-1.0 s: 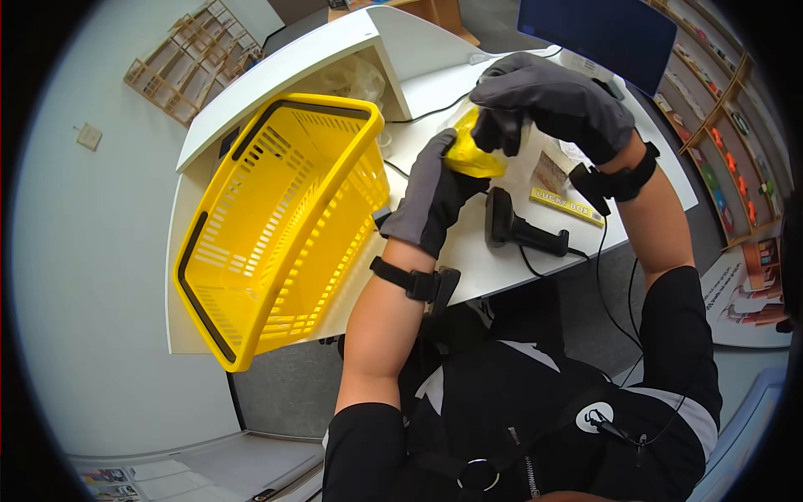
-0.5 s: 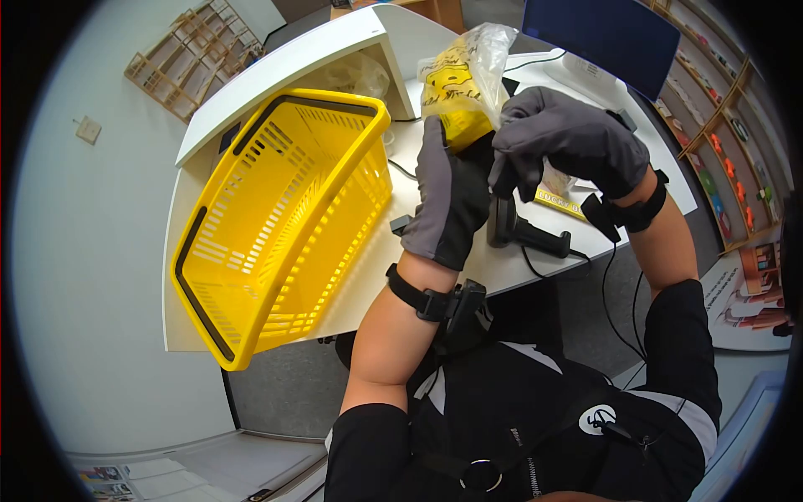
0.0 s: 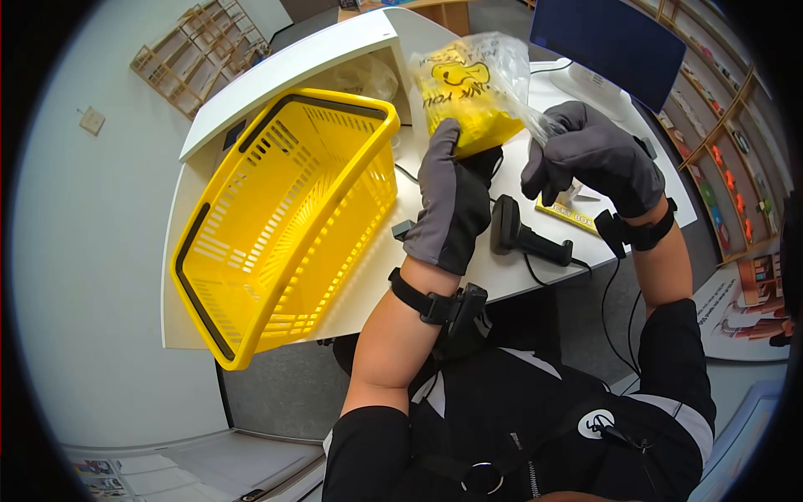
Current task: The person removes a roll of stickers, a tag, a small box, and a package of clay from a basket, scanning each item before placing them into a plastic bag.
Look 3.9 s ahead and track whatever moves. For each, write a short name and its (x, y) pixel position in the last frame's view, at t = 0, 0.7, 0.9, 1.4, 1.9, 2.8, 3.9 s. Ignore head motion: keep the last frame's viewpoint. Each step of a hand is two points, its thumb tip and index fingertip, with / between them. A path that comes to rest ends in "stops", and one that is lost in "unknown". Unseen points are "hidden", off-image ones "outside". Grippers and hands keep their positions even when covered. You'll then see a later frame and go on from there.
clear plastic thank-you bag: (474, 80) (477, 114) (461, 122) (493, 117) (488, 124) (516, 109) (489, 165)
yellow package of clay: (472, 113) (460, 147) (456, 138) (478, 139) (505, 117) (516, 109) (492, 179)
left hand: (444, 120)/(458, 113) (440, 159)/(456, 156) (439, 150)/(454, 146) (456, 142)/(474, 137) (486, 159)/(461, 130) (447, 153)/(437, 151) (439, 165)/(432, 150)
right hand: (548, 146)/(534, 151) (554, 134)/(541, 126) (538, 168)/(537, 170) (517, 187)/(531, 194) (510, 191)/(520, 187) (597, 46)/(577, 60) (526, 75)/(520, 90)

